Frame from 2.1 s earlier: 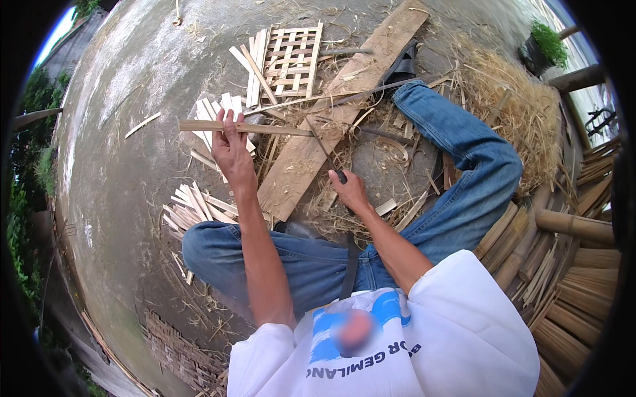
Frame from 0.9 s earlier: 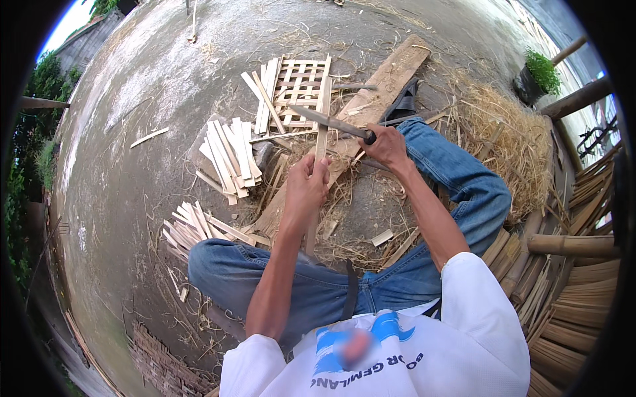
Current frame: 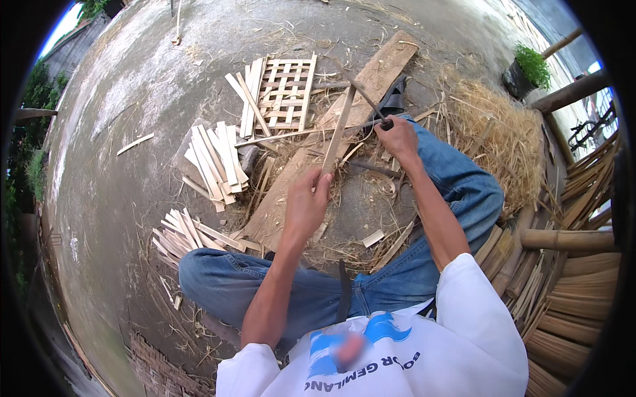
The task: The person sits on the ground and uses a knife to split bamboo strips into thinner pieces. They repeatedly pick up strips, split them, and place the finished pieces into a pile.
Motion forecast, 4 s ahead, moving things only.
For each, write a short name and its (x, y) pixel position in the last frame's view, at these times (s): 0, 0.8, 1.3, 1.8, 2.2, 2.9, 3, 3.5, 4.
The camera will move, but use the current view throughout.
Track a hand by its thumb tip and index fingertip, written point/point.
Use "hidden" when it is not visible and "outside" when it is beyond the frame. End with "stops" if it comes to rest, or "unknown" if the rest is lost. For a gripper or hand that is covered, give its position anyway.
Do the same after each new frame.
knife with black handle: (366, 97) (377, 97) (378, 129) (320, 168) (311, 196) (268, 199) (275, 195) (295, 193) (313, 197)
flat bamboo strip: (331, 159) (331, 154) (297, 138) (245, 167) (236, 163) (239, 165) stops
left hand: (329, 178)/(330, 181) (323, 179)/(323, 174) (310, 160)/(308, 152) (207, 144)/(210, 135) (210, 155)/(196, 143) (211, 160)/(196, 148) (213, 159)/(198, 147) stops
right hand: (376, 129)/(383, 129) (394, 123)/(400, 123) (368, 143)/(367, 151) (315, 185)/(325, 192) (306, 213)/(315, 216) (278, 221)/(285, 224) (284, 218)/(290, 222) (300, 213)/(309, 220) (312, 207)/(317, 220)

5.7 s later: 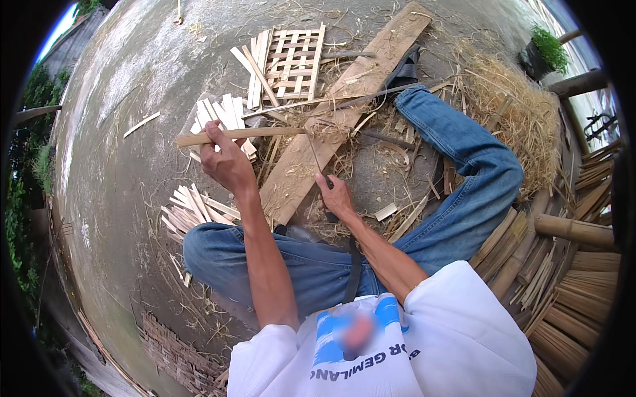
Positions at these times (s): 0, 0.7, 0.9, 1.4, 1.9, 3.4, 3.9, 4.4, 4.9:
flat bamboo strip: (241, 134) (238, 132) (215, 138) (249, 160) (313, 138) (252, 75) stops
bunch of long thin bamboo offcuts: (372, 96) (372, 96) (372, 96) (372, 96) (372, 96) (376, 71) (405, 116) (381, 130) (447, 65)
left hand: (208, 126)/(222, 127) (206, 126)/(217, 122) (182, 132)/(200, 124) (197, 135)/(222, 127) (195, 133)/(206, 127) (206, 123)/(218, 115) (231, 114)/(238, 110) (222, 120)/(225, 116) (211, 129)/(213, 124)
right hand: (314, 175)/(319, 190) (322, 173)/(325, 188) (325, 175)/(333, 179) (313, 187)/(325, 196) (341, 179)/(341, 188) (384, 78)/(376, 79) (394, 140)/(408, 154) (365, 157)/(375, 157) (441, 61)/(444, 69)

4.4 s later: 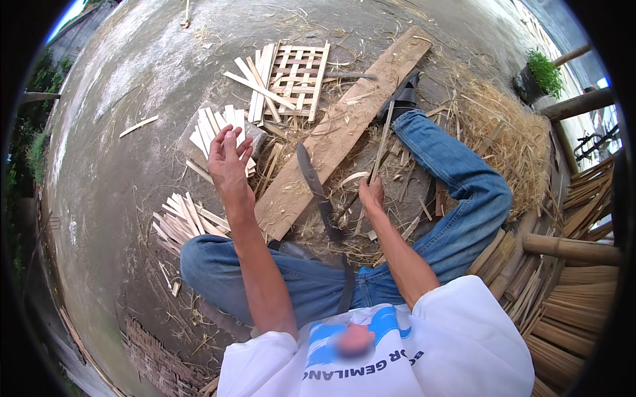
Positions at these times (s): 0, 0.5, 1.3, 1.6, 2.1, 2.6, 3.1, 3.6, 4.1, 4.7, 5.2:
flat bamboo strip: (258, 90) (258, 90) (248, 83) (253, 62) (246, 74) hidden hidden hidden hidden hidden hidden
bundle of flat bamboo strips: (261, 81) (261, 81) (261, 81) (261, 81) (259, 82) (265, 73) (298, 74) (265, 81) (280, 86) (315, 139) (312, 149)
bunch of long thin bamboo offcuts: (380, 154) (452, 97) (485, 141) stops
left hand: (229, 132)/(231, 128) (217, 141)/(218, 135) (298, 160)/(291, 154) (290, 164)/(283, 154) (290, 171)/(282, 158) (287, 166)/(280, 157) (293, 161)/(287, 155) (291, 160)/(284, 153) (285, 151)/(278, 147) (312, 149)/(312, 149) (308, 155)/(302, 152)
right hand: (361, 179)/(370, 179) (445, 91)/(446, 99) (277, 101)/(289, 95) (280, 91)/(285, 88) (255, 110)/(277, 98) (267, 95)/(275, 96) (307, 99)/(309, 102) (278, 111)/(290, 104) (293, 115)/(297, 115) (331, 183)/(325, 186) (333, 177)/(327, 181)

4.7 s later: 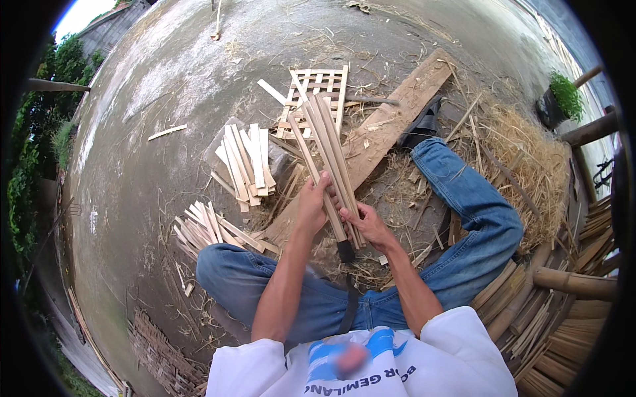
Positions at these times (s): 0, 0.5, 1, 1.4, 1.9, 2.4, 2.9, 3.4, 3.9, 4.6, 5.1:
bundle of flat bamboo strips: (330, 167) (326, 175) (331, 174) (332, 176) (334, 177) (337, 181) (338, 176) (334, 180) (327, 182) stops
right hand: (343, 209)/(338, 211) (346, 203)/(341, 206) (349, 204)/(347, 202) (338, 211)/(342, 203) (351, 201)/(347, 200) (352, 198)/(348, 202) (354, 200)/(351, 204) (348, 205)/(345, 203) (353, 199)/(342, 204) (356, 199)/(348, 207) (338, 213)/(339, 209)

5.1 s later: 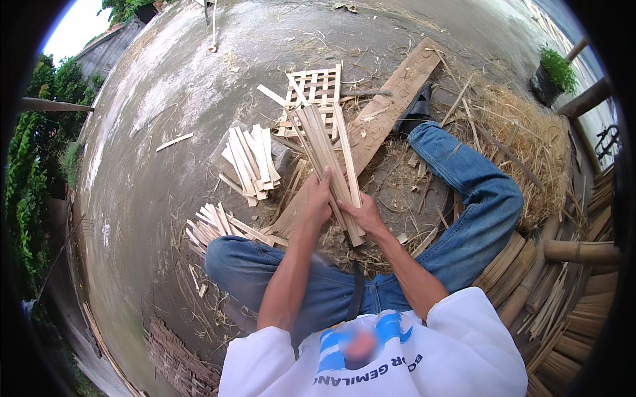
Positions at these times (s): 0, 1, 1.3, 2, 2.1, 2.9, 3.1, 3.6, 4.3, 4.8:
bundle of flat bamboo strips: (330, 171) (329, 159) (343, 160) (375, 110) (371, 109) (382, 116) (375, 136) (355, 154) stops
left hand: (332, 167)/(337, 168) (348, 165)/(340, 165) (358, 166)/(352, 162) (378, 207)/(364, 196) (379, 213)/(369, 205) (373, 182)/(349, 161) (389, 189)/(381, 182) (369, 182)/(358, 182) stops
right hand: (341, 199)/(342, 196) (343, 199)/(350, 185) (378, 150)/(379, 144) (356, 100)/(361, 105) (355, 107)/(358, 112) (364, 115)/(369, 128) (365, 114)/(370, 128) (358, 162)/(356, 163) (356, 166)/(354, 161) (361, 166)/(352, 163)

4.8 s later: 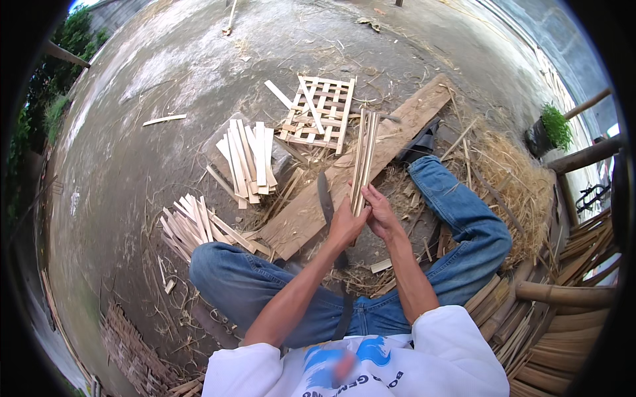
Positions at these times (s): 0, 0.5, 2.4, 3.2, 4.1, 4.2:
knife with black handle: (329, 212) (329, 212) (325, 207) (397, 230) (496, 211) (490, 259)
bundle of flat bamboo strips: (362, 171) (368, 169) (328, 118) stops
left hand: (367, 207)/(356, 202) (356, 199)/(353, 205) (366, 207)/(365, 203) (334, 236)/(330, 232) (325, 244)/(323, 236) (323, 242)/(321, 233)
right hand: (363, 188)/(354, 182) (368, 187)/(357, 181) (331, 236)/(340, 233) (389, 222)/(381, 226) (495, 217)/(492, 216) (473, 225)/(473, 221)

